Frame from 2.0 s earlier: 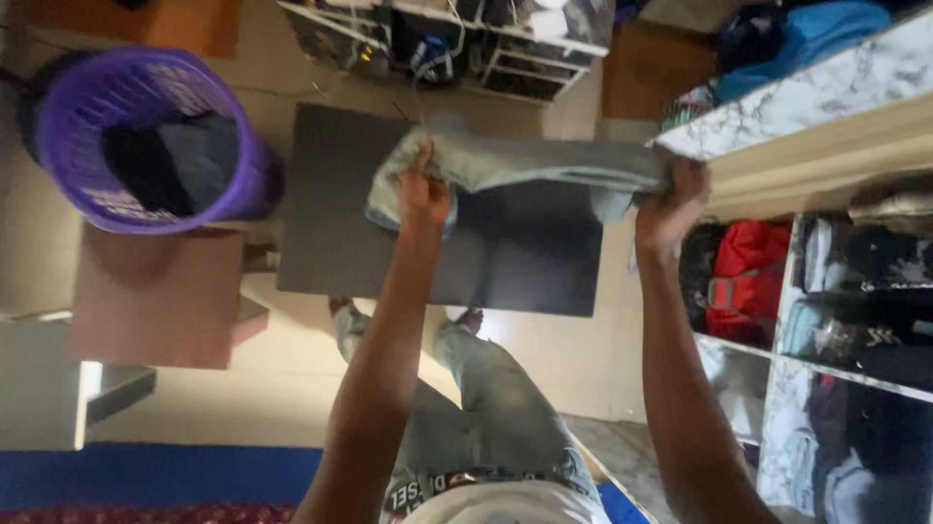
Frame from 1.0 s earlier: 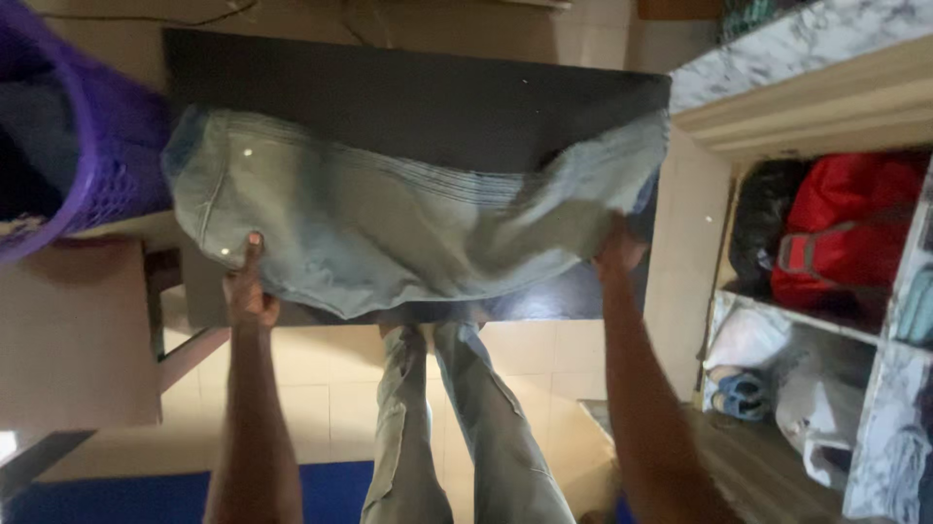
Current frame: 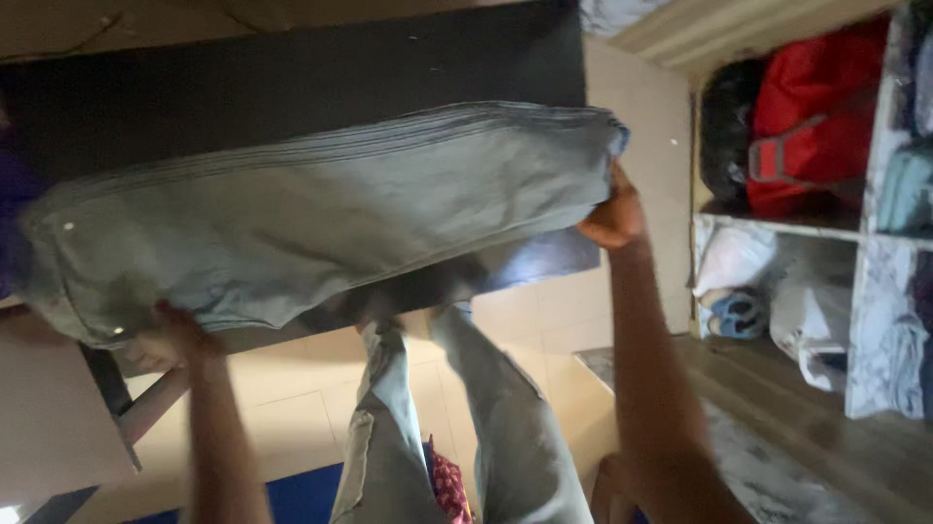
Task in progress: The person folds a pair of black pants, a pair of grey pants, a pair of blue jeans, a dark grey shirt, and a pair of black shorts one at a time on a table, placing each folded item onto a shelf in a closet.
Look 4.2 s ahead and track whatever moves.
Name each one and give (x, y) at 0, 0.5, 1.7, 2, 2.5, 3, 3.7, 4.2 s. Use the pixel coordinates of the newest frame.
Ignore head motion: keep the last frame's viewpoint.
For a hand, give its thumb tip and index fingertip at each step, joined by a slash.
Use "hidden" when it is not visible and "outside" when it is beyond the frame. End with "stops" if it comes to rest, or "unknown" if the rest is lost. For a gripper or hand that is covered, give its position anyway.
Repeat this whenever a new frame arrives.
grey denim pants: (343, 218) (372, 213) (383, 207) (380, 201) (370, 201) (335, 209) (321, 206) (323, 213)
left hand: (204, 291)/(166, 278) (605, 228)/(602, 185) (620, 176)/(612, 139) (639, 194)/(635, 159) (564, 140)/(532, 101) (551, 203)/(538, 171) (414, 189)/(394, 166) (164, 276)/(170, 301)
right hand: (607, 162)/(574, 161) (649, 207)/(639, 173) (621, 137)/(616, 135) (629, 128)/(626, 128) (640, 114)/(645, 120) (579, 142)/(599, 120) (432, 182)/(439, 140) (385, 207)/(379, 164)

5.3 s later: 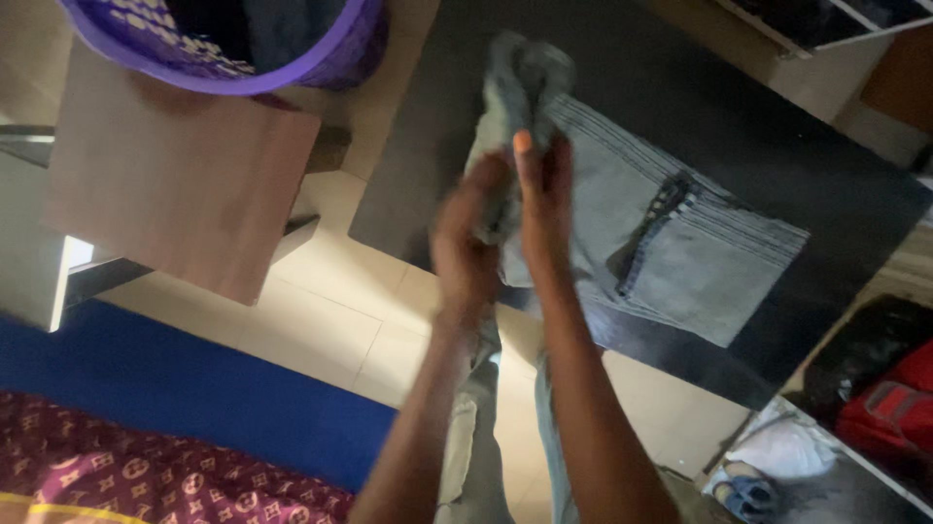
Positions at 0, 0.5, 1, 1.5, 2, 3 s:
grey denim pants: (612, 211) (618, 230) (607, 224) (612, 221) (688, 237) (704, 372)
left hand: (490, 221)/(486, 175) (544, 200)/(546, 153) (512, 180)/(477, 146) (534, 187)/(522, 177) (665, 239)/(641, 213) (742, 371)/(697, 328)
right hand: (523, 157)/(542, 133) (569, 209)/(594, 201) (586, 206)/(637, 192) (594, 209)/(620, 189) (757, 258)/(773, 236) (780, 463)/(749, 408)

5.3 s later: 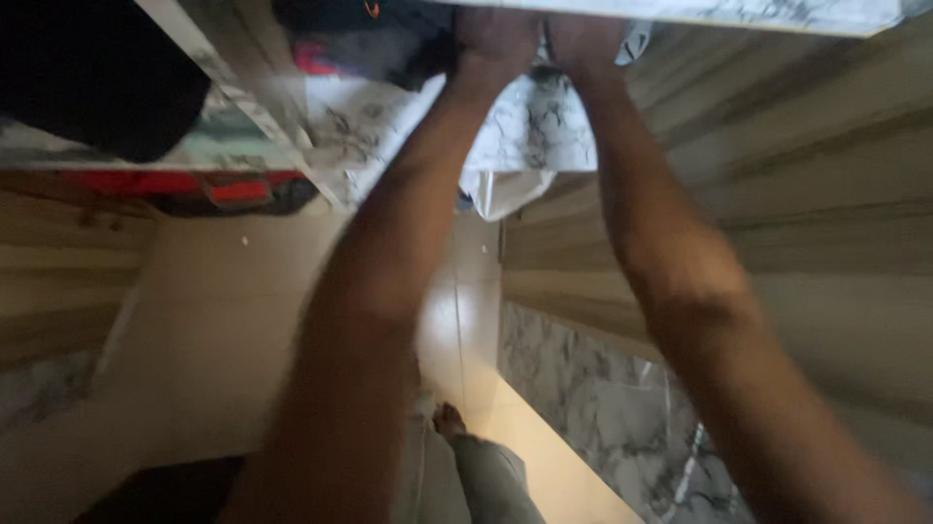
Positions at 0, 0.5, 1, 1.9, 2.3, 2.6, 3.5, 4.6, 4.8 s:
right hand: outside (564, 227)/(504, 178) outside unknown

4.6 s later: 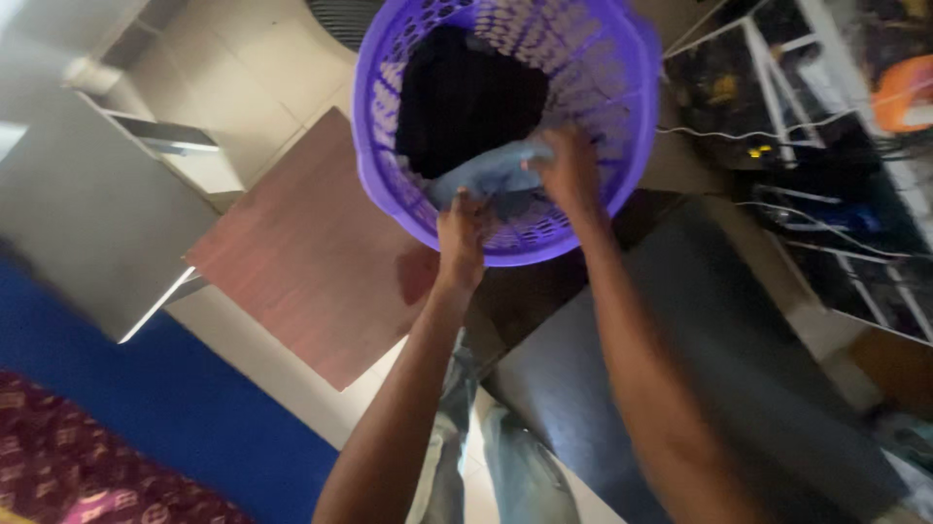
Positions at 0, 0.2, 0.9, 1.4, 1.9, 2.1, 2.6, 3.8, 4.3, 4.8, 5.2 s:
blue jeans: (493, 175) (520, 195) (757, 471) outside (694, 455) (696, 445) (709, 483) (666, 420) (712, 451) (794, 521) (729, 461)
left hand: (459, 187)/(475, 188) (466, 203)/(503, 204) (613, 451)/(571, 426) (646, 446)/(653, 393) (584, 445)/(593, 438) (552, 424)/(545, 402) (549, 400)/(520, 367) (470, 341)/(473, 312) (727, 518)/(745, 485) outside (763, 481)/(773, 485)
right hand: (521, 162)/(533, 141) (559, 252)/(569, 223) outside outside (675, 518)/(654, 505) (717, 515)/(693, 495) outside outside outside outside outside

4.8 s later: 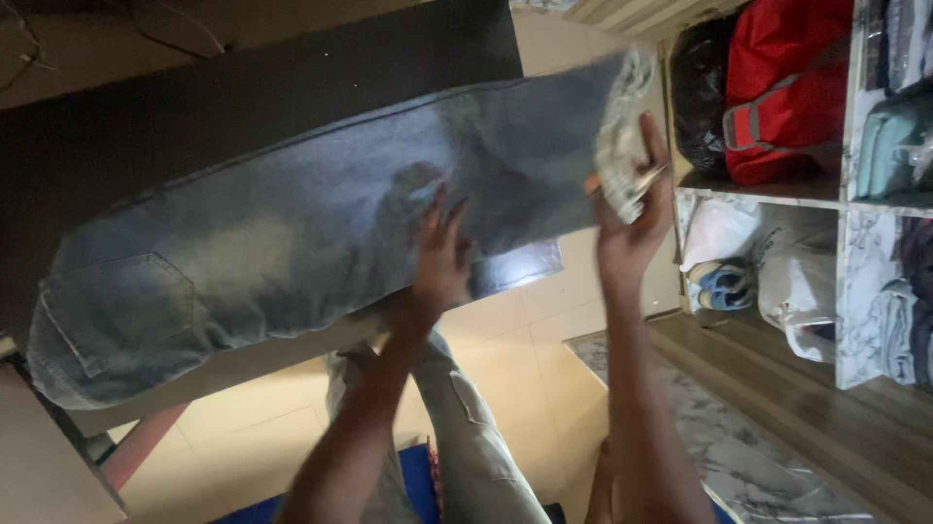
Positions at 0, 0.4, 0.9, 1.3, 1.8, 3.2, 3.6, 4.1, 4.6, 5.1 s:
blue jeans: (350, 218) (301, 229) (270, 237) (262, 240) (316, 238) (246, 264) (225, 268) (308, 244) (321, 228) (348, 216)
left hand: (467, 238)/(460, 196) (453, 174)/(474, 163) (331, 180)/(345, 161) (317, 204)/(284, 160) (383, 224)/(361, 216) (47, 341)/(40, 321) (41, 299)/(1, 283) (186, 306)/(146, 294) (190, 262)/(174, 257) (326, 297)/(314, 262)
right hand: (609, 182)/(645, 151) (476, 281)/(479, 261) (454, 232)/(483, 207) (470, 224)/(487, 222) (521, 223)/(526, 226) (186, 328)/(199, 322) (75, 287)/(81, 246) (289, 245)/(310, 226) (301, 216)/(321, 200) (337, 253)/(352, 242)

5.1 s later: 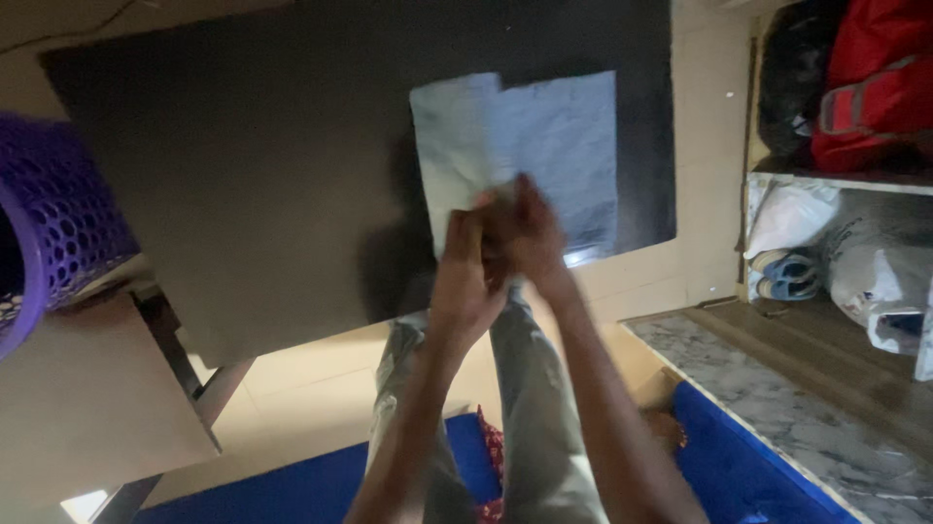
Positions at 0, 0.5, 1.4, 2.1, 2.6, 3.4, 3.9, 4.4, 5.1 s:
blue jeans: (513, 163) (580, 148) outside outside outside outside outside outside outside
left hand: (494, 246)/(484, 208) (532, 153)/(477, 143) (745, 270)/(743, 232) outside/(919, 496) outside outside outside outside outside
right hand: (493, 203)/(498, 195) (613, 143)/(645, 120) outside/(877, 276) outside outside outside outside unknown

